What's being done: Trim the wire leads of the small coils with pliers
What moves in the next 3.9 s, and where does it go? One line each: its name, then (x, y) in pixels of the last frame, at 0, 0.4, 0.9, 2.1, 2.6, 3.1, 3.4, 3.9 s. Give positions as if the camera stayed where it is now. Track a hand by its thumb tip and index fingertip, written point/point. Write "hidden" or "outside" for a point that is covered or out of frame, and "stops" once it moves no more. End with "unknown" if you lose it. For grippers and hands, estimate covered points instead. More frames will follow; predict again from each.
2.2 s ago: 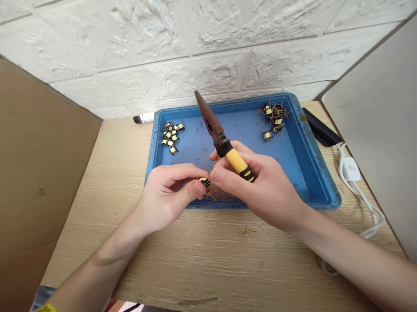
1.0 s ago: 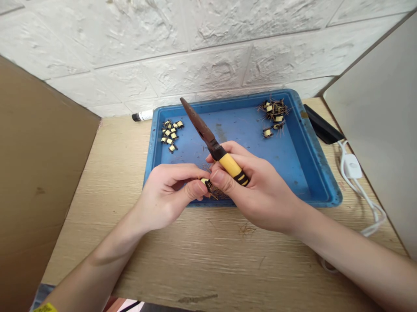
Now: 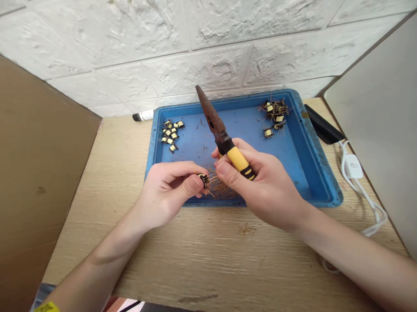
yellow-handled needle-nose pliers: (224, 142) (225, 141) (222, 148) (216, 152) (218, 149) (224, 142) (227, 138) (228, 138)
small yellow and black coil with wire leads: (203, 179) (204, 181) (200, 178) (200, 180) (201, 180) (207, 174) stops
left hand: (217, 177)/(210, 191) (204, 169)/(206, 200) (202, 154)/(197, 209) (206, 153)/(183, 201) (213, 154)/(178, 196) (221, 169)/(200, 192) (223, 173)/(205, 184) (225, 181)/(209, 182)
right hand: (211, 163)/(215, 174) (209, 168)/(211, 179) (206, 175)/(206, 193) (208, 180)/(211, 191) (209, 178)/(209, 188) (212, 164)/(214, 178) (213, 164)/(215, 178) (216, 166)/(216, 178)

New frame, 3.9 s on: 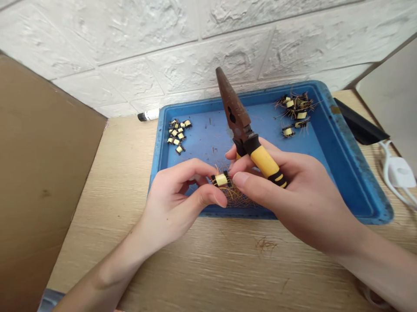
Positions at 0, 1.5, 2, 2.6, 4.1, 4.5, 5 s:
yellow-handled needle-nose pliers: (248, 140) (243, 143) (242, 148) (241, 148) (240, 151) (238, 152) (236, 152)
small yellow and black coil with wire leads: (222, 179) (219, 178) (218, 181) (218, 185) (218, 187) (217, 190) (218, 190)
left hand: (250, 196)/(223, 191) (230, 176)/(223, 179) (243, 183)/(217, 190) (249, 187)/(219, 196) (244, 192)/(216, 193) (243, 197)/(215, 197) (246, 196)/(218, 198)
right hand: (232, 173)/(234, 189) (226, 176)/(230, 196) (225, 180)/(235, 198) (228, 178)/(241, 198) (225, 185)/(238, 201) (223, 190)/(236, 204) (228, 186)/(240, 203)

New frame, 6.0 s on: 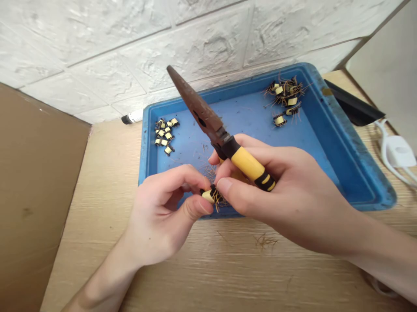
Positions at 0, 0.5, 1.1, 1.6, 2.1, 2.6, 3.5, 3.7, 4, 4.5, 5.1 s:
small yellow and black coil with wire leads: (210, 194) (207, 186) (208, 190) (209, 189) (209, 190) (207, 188) (205, 183) (199, 177) (203, 178) (204, 173) (205, 179)
left hand: (236, 198)/(213, 204) (231, 187)/(210, 191) (228, 195)/(214, 195) (223, 190)/(215, 194) (220, 189)/(214, 195) (225, 188)/(213, 193) (227, 184)/(210, 188) (220, 178)/(209, 181) (224, 179)/(212, 173) (221, 175)/(209, 171) (211, 180)/(222, 172)
right hand: (217, 188)/(228, 204) (216, 173)/(228, 198) (217, 184)/(226, 202) (218, 178)/(226, 198) (218, 180)/(225, 198) (218, 178)/(225, 198) (219, 174)/(222, 191) (220, 171)/(223, 190) (221, 173)/(223, 190) (218, 187)/(221, 201) (220, 187)/(226, 201)

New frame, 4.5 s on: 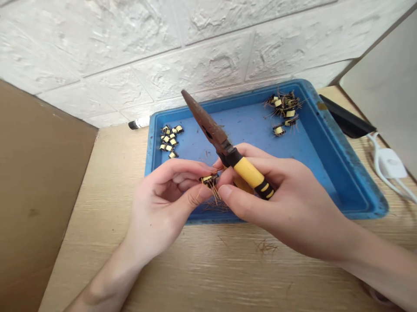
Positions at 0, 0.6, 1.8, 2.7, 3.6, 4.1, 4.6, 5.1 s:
yellow-handled needle-nose pliers: (229, 154) (226, 157) (237, 150) (288, 197) (287, 197) (287, 200) (284, 204) (282, 205)
small yellow and black coil with wire leads: (209, 179) (209, 185) (189, 178) (194, 188) (197, 195) (194, 199) (191, 210) (190, 205)
left hand: (226, 182)/(214, 177) (215, 186)/(226, 179) (199, 177)/(197, 152) (209, 194)/(173, 187) (207, 193)/(199, 181) (197, 187)/(209, 203) (198, 192)/(208, 223) (195, 188)/(202, 213)
right hand: (222, 193)/(224, 206) (224, 193)/(229, 206) (238, 165)/(245, 196) (283, 205)/(298, 216) (283, 210)/(298, 216) (287, 211)/(300, 222) (283, 211)/(291, 222) (288, 207)/(298, 227)

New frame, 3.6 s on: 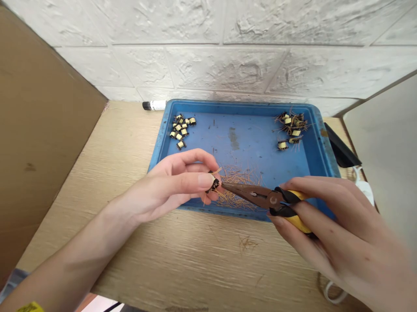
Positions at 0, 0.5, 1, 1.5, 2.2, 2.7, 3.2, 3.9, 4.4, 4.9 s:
yellow-handled needle-nose pliers: (280, 202) (280, 204) (277, 207) (275, 208) (276, 225) (287, 202) (288, 204) (279, 209) (276, 202) (274, 204)
small yellow and black coil with wire leads: (214, 182) (212, 185) (208, 193) (206, 189) (195, 201) (174, 157) (201, 180) (208, 179) (204, 166) (206, 171)
left hand: (226, 182)/(215, 171) (222, 174)/(220, 192) (224, 178)/(217, 207) (218, 175)/(211, 199) (223, 198)/(194, 231) (201, 147)/(151, 181) (212, 160)/(203, 202) (220, 160)/(214, 197) (217, 155)/(217, 172) (220, 158)/(222, 182)
right hand: (275, 212)/(286, 219) (278, 214)/(287, 224) (274, 213)/(280, 222) (279, 210)/(284, 227) (284, 224)/(275, 228) (289, 208)/(295, 220) (281, 207)/(295, 222) (273, 212)/(281, 221) (271, 209)/(281, 218) (270, 210)/(279, 218)

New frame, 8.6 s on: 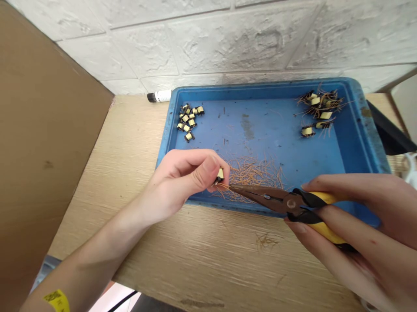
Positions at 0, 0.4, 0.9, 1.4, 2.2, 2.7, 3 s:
small yellow and black coil with wire leads: (219, 176) (219, 178) (221, 187) (208, 199) (208, 166) (216, 173) (217, 174)
left hand: (231, 153)/(226, 194) (230, 157)/(224, 196) (236, 167)/(229, 208) (226, 183)/(185, 220) (219, 144)/(212, 189) (221, 150)/(224, 195) (222, 150)/(224, 196)
right hand: (300, 213)/(312, 227) (297, 215)/(317, 235) (304, 224)/(314, 236) unknown

